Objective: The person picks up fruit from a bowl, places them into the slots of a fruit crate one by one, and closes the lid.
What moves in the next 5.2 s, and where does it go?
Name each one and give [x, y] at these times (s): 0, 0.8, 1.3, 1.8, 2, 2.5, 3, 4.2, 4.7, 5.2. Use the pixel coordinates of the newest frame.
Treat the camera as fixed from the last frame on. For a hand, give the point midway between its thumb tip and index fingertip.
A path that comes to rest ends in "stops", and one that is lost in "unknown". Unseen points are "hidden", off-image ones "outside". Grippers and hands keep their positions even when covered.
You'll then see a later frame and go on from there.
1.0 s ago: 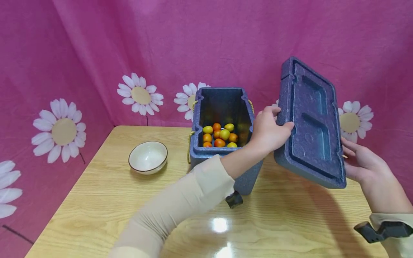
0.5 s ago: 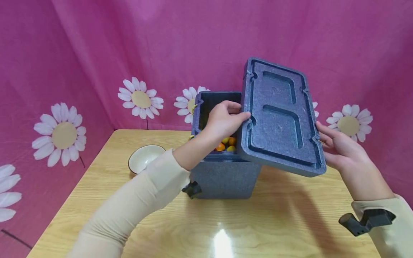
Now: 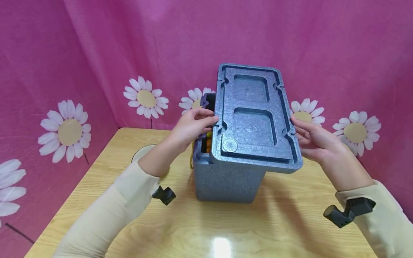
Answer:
blue-gray foam crate lid: [254, 116] [235, 86] [247, 52] [235, 102] [231, 119] [233, 122] [232, 121] stops
left hand: [218, 116] [200, 99] [201, 85] [195, 100] [197, 107] [202, 114] [202, 114] [202, 112] [202, 112] [207, 123]
right hand: [288, 119] [273, 97] [277, 86] [271, 110] [266, 116] [265, 119] [264, 117] [263, 116] [264, 116] [261, 126]

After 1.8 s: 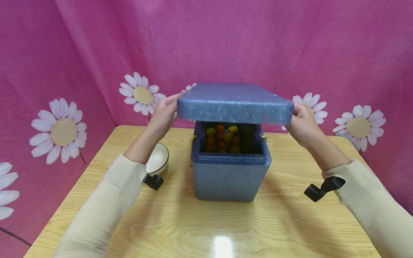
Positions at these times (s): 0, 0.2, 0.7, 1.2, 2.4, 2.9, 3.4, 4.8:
blue-gray foam crate lid: [234, 99] [230, 117] [232, 119] [231, 118] [230, 116] [231, 116] [231, 116] hidden
left hand: [192, 97] [195, 104] [200, 111] [200, 112] [200, 110] [200, 109] [204, 121] unknown
right hand: [271, 107] [266, 113] [265, 116] [264, 114] [263, 113] [264, 113] [261, 124] unknown

